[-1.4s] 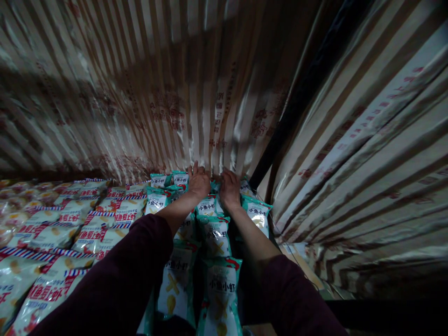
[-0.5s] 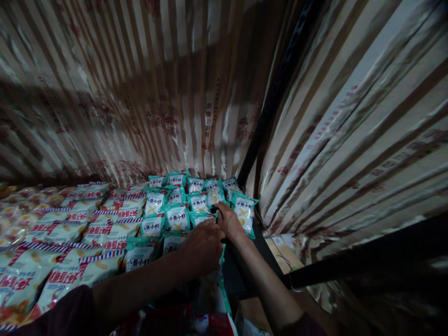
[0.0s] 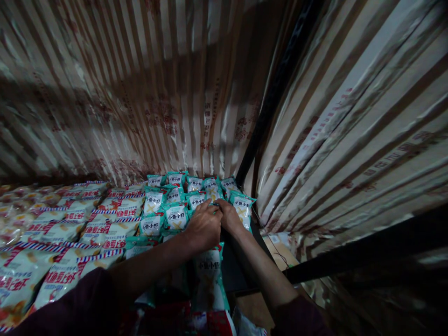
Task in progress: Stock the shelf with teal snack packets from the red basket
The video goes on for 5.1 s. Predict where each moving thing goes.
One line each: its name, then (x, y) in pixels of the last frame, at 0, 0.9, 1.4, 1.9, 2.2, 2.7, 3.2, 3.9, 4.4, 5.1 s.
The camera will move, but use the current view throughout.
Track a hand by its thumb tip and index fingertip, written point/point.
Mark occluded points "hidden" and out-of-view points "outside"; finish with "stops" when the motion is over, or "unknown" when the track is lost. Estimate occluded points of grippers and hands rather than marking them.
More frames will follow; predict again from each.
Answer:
teal snack packet: (242, 210) (242, 208) (229, 202) (221, 202) (220, 203) (219, 204) (222, 210) stops
teal snack packet: (209, 278) (209, 278) (209, 278) (209, 278) (209, 278) (209, 278) (209, 278) (202, 266) (202, 263) (203, 262)
left hand: (219, 224)/(223, 221) (235, 300)/(243, 288) (235, 225)/(232, 209) (234, 223)/(227, 202) (233, 221)/(227, 201) (232, 221)/(230, 205) (224, 321)/(236, 291) (209, 303)/(216, 277) (211, 302)/(214, 269) (212, 307)/(217, 277)
right hand: (218, 209)/(212, 203) (232, 217)/(241, 203) (228, 214)/(227, 200) (222, 210)/(220, 197) (222, 212)/(221, 198) (225, 213)/(226, 198) (242, 237)/(239, 221) (215, 244)/(212, 226) (215, 246)/(213, 230) (225, 264)/(227, 242)

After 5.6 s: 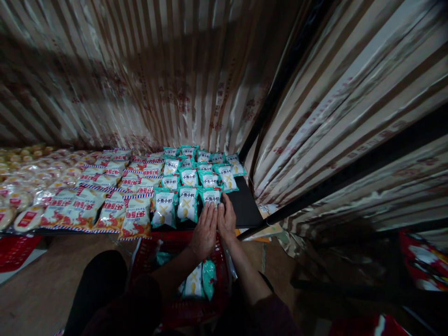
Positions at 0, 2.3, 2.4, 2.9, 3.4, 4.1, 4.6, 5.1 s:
teal snack packet: (211, 203) (220, 212) (220, 212) (227, 207) (245, 198) (245, 180) stops
left hand: (213, 226)/(218, 209) (197, 271)/(202, 268) (201, 266)/(211, 258) (220, 225)/(218, 211) (238, 213)/(239, 202) (246, 189)/(242, 183) (246, 190)/(241, 186) (245, 186)/(246, 189)
right hand: (222, 205)/(223, 194) (223, 233)/(230, 222) (224, 230)/(231, 218) (230, 218)/(239, 209) (242, 204)/(257, 197) (248, 186)/(253, 176) (247, 188)/(252, 178) (244, 187)/(248, 178)

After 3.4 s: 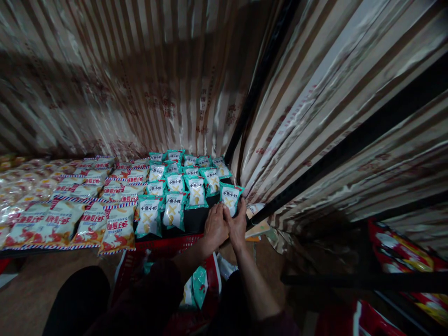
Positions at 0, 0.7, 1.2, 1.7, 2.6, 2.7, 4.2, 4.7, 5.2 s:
teal snack packet: (230, 199) (230, 181) (229, 181) (227, 181) (230, 182) (229, 183) (227, 181) (227, 183) (227, 178)
left hand: (223, 214)/(224, 204) (230, 191)/(227, 185) (230, 191)/(226, 187) (230, 187)/(231, 190) (223, 199)/(222, 190) (219, 201)/(217, 191) (217, 187)/(221, 185) (216, 188)/(220, 188) (216, 189)/(218, 190)
right hand: (226, 206)/(241, 197) (233, 187)/(237, 177) (232, 190)/(236, 179) (229, 188)/(233, 180) (228, 190)/(232, 181) (226, 190)/(227, 180) (223, 185)/(222, 177) (226, 187)/(229, 179) (229, 181)/(231, 173)

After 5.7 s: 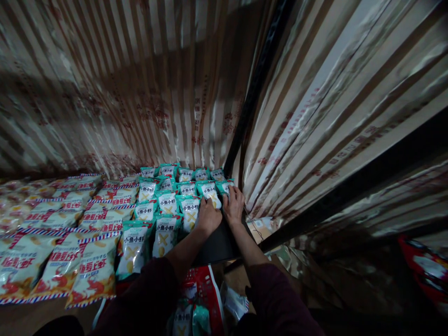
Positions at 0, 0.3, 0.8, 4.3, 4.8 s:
teal snack packet: (209, 194) (209, 194) (209, 194) (203, 203) (203, 203)
teal snack packet: (226, 191) (227, 192) (226, 191) (222, 205) (222, 205)
teal snack packet: (183, 320) (183, 320) (183, 320) outside outside
left hand: (215, 211)/(211, 199) (221, 210)/(218, 196) (221, 209)/(219, 198) (164, 317)/(162, 314) outside/(161, 327)
right hand: (227, 194)/(229, 186) (224, 196)/(228, 186) (222, 197)/(226, 187) (172, 320)/(173, 316) (190, 306)/(175, 313)

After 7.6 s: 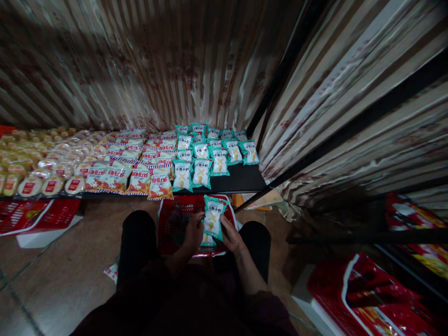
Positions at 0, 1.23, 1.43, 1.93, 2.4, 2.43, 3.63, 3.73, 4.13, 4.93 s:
teal snack packet: (214, 217) (212, 210) (213, 211) (214, 211) (221, 215) (222, 214) (242, 191) (243, 188) (248, 178) (253, 165)
left hand: (201, 225)/(205, 214) (218, 218)/(214, 211) (216, 218)/(216, 213) (215, 220)/(217, 210) (215, 216)/(215, 208) (215, 217)/(216, 208) (237, 209)/(241, 193) (240, 206)/(243, 190) (247, 195)/(250, 181) (253, 180)/(256, 168)
right hand: (220, 216)/(216, 213) (219, 219)/(217, 208) (219, 220)/(219, 210) (220, 223)/(220, 213) (217, 225)/(225, 210) (217, 224)/(225, 210) (248, 198)/(251, 190) (250, 194)/(252, 187) (256, 182)/(255, 178) (261, 173)/(266, 161)

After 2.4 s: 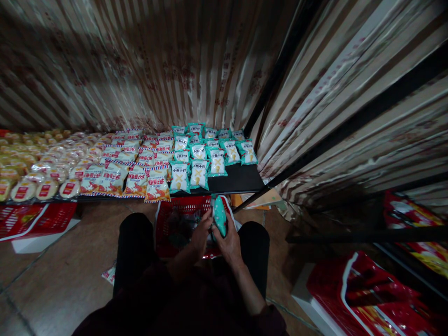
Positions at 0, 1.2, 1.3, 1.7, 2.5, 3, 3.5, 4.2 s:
teal snack packet: (220, 216) (240, 192) (241, 189) (246, 179) (251, 165) stops
left hand: (213, 218)/(214, 210) (235, 210)/(238, 194) (238, 207)/(241, 191) (244, 196)/(247, 181) (251, 180)/(254, 168) (253, 179)/(255, 170) stops
right hand: (215, 226)/(223, 212) (246, 199)/(249, 190) (248, 195)/(250, 188) (254, 182)/(253, 178) (259, 173)/(263, 160) (257, 177)/(260, 163) stops

